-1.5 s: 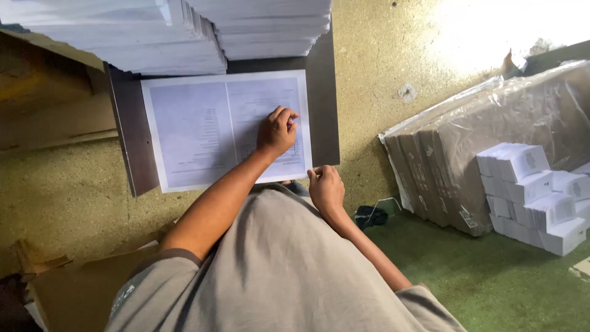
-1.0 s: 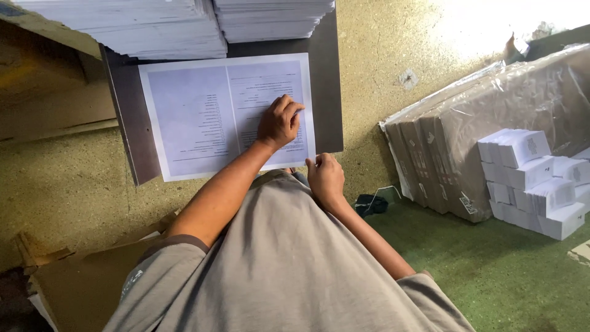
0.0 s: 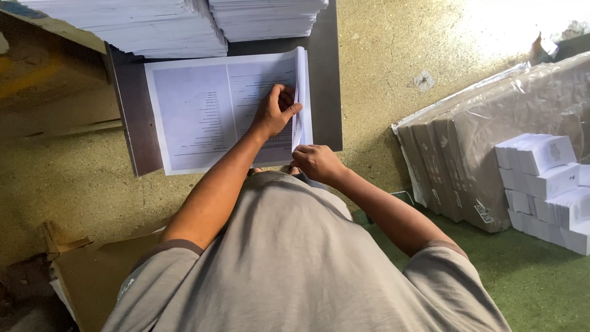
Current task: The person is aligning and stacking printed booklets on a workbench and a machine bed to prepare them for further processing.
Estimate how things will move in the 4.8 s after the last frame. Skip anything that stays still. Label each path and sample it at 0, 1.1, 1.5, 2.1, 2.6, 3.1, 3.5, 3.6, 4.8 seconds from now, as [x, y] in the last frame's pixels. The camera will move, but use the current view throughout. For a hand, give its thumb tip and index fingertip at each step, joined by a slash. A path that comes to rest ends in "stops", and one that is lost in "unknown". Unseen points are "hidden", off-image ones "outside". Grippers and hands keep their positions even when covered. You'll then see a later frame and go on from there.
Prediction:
set of printed sheets: [234, 113] [230, 115] [195, 116] [195, 114] [196, 112] [197, 112] [200, 112] [200, 110] [205, 112]
left hand: [303, 105]/[292, 94] [212, 120]/[205, 106] [169, 115]/[156, 98] [186, 114]/[163, 95] [200, 118]/[160, 94] [198, 118]/[160, 93] [203, 118]/[163, 95] [207, 118]/[164, 94] [202, 121]/[165, 100]
right hand: [291, 162]/[299, 161] [258, 120]/[246, 99] [206, 124]/[198, 100] [200, 123]/[191, 98] [223, 132]/[226, 102] [222, 59]/[240, 49] [230, 152]/[236, 119] [231, 154]/[234, 121] [237, 129]/[255, 118]

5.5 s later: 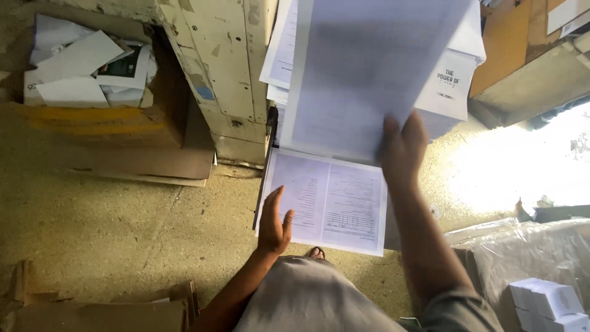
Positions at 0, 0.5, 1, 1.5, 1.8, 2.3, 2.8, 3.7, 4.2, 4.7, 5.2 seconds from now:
set of printed sheets: [369, 69] [321, 62] stops
set of printed sheets: [326, 201] [326, 201] [326, 201] [326, 201] [326, 201] [326, 201] [318, 199] [324, 186] [322, 191] [315, 194] [314, 193]
pile of unfolded printed sheets: [326, 203] [326, 203] [326, 203] [326, 203] [326, 203] [326, 203] [319, 200] [327, 186] stops
tall stack of folded lavender booklets: [288, 88] [288, 88] [312, 112] [305, 107] [308, 100] [323, 110] stops
tall stack of white titled booklets: [447, 97] [447, 97] [414, 103] [411, 93] [411, 89] [412, 109] stops
left hand: [290, 212]/[283, 188] [306, 185]/[305, 185] [319, 157]/[313, 155] [320, 151]/[315, 151] [321, 140]/[318, 140] [315, 167]/[311, 163] [290, 241]/[290, 248] [329, 242]/[326, 244] [390, 210]/[397, 207] [378, 203]/[384, 204] [376, 207]/[387, 193]
right hand: [391, 111]/[391, 118] [393, 101]/[388, 112] [358, 158]/[369, 161] [357, 155]/[368, 157] [358, 151]/[368, 154] [371, 171]/[383, 163] [377, 250]/[372, 254] [382, 229]/[385, 217] [376, 233]/[381, 221] [370, 248]/[380, 239] [372, 241]/[376, 247]

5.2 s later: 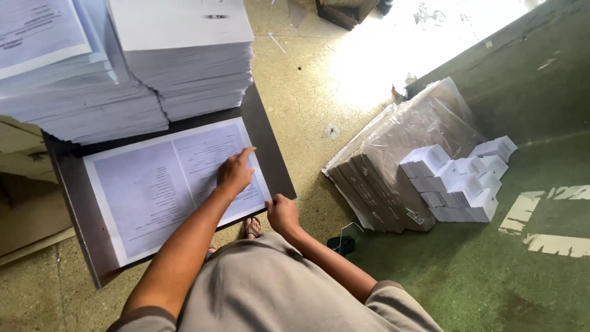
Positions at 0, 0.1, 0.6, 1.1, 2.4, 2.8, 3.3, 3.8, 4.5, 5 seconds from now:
set of printed sheets: [181, 189] [181, 188] [188, 181] [191, 180] [165, 187] [137, 195] [137, 193] [131, 189] [133, 197] [123, 199]
left hand: [251, 170]/[255, 151] [251, 171]/[241, 149] [256, 161]/[235, 147] [250, 156]/[237, 147] [157, 196]/[151, 181] [132, 203]/[119, 189] [153, 200]/[118, 187] [161, 198]/[113, 187] [155, 216]/[105, 196] [163, 204]/[107, 194]
right hand: [266, 202]/[273, 205] [266, 202]/[274, 206] [256, 208]/[261, 205] [261, 207]/[265, 206] [198, 184]/[186, 165] [167, 192]/[156, 173] [163, 194]/[152, 173] [181, 231]/[166, 194] [169, 135]/[181, 124] [194, 220]/[188, 186]

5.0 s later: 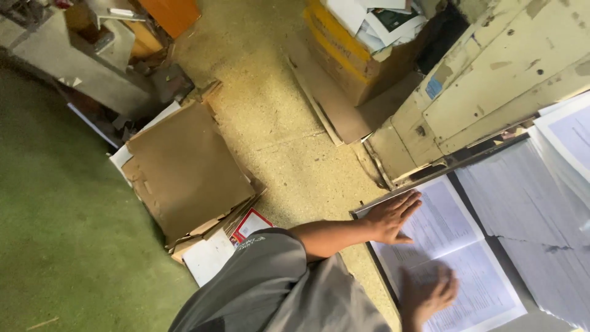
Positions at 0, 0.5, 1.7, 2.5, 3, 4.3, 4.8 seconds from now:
set of printed sheets: [429, 221] [417, 221] outside hidden hidden hidden hidden
set of printed sheets: [475, 286] [475, 286] [475, 286] [475, 286] [440, 258] [450, 269] [450, 266]
left hand: [415, 242]/[420, 200] [412, 239]/[419, 201] [410, 236]/[423, 206] [463, 307]/[469, 311] [467, 320]/[476, 318] [481, 322]/[488, 301] [471, 323]/[474, 321]
right hand: [401, 269]/[442, 268] [407, 263]/[434, 272] outside [453, 324]/[461, 328] outside outside outside

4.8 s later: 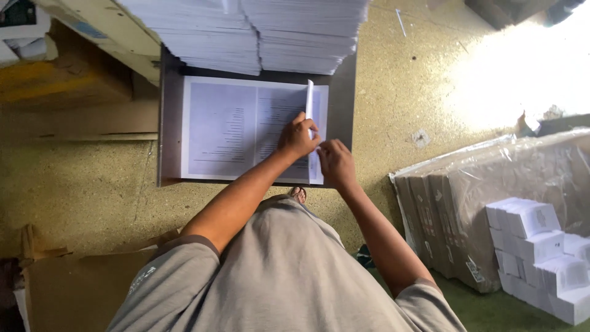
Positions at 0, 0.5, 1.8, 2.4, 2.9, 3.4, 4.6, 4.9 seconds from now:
set of printed sheets: [253, 129] [235, 125] [206, 115] [212, 118] [209, 120] [202, 121] outside outside
set of printed sheets: hidden [276, 124] [276, 124] [276, 124] [276, 124] [276, 124] [276, 124] [252, 125]
left hand: [315, 136]/[315, 133] [228, 132]/[223, 117] [226, 139]/[197, 111] [226, 142]/[196, 110] [225, 141]/[195, 111] [199, 140]/[184, 116] [219, 140]/[204, 118] [304, 142]/[322, 127]
right hand: [318, 150]/[321, 149] [257, 135]/[254, 114] [239, 172]/[244, 137] [253, 84]/[276, 76] [248, 186]/[253, 147] [243, 144]/[243, 137] [319, 132]/[329, 144] [313, 180]/[326, 172]

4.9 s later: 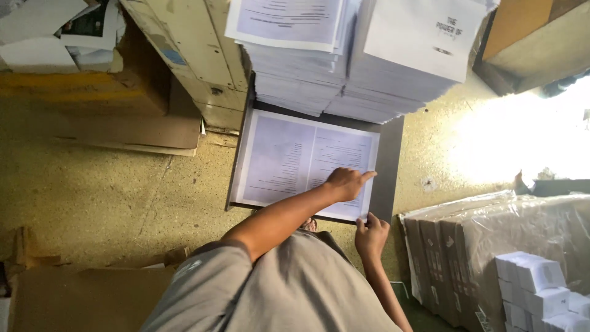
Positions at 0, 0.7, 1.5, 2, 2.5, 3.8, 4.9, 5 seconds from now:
set of printed sheets: [309, 164] [322, 169] [345, 172] [344, 170] [339, 170] [277, 142] [280, 153] [283, 155]
left hand: [356, 185]/[374, 173] [357, 185]/[367, 161] [365, 171]/[355, 160] [361, 176]/[367, 167] [311, 173]/[317, 160] [286, 172]/[269, 145] stops
right hand: [357, 220]/[368, 214] [358, 215]/[364, 225] [349, 219]/[356, 221] [364, 206]/[375, 212] [342, 176]/[339, 159] [291, 210]/[301, 173] [295, 218]/[312, 180] [289, 215]/[309, 177]

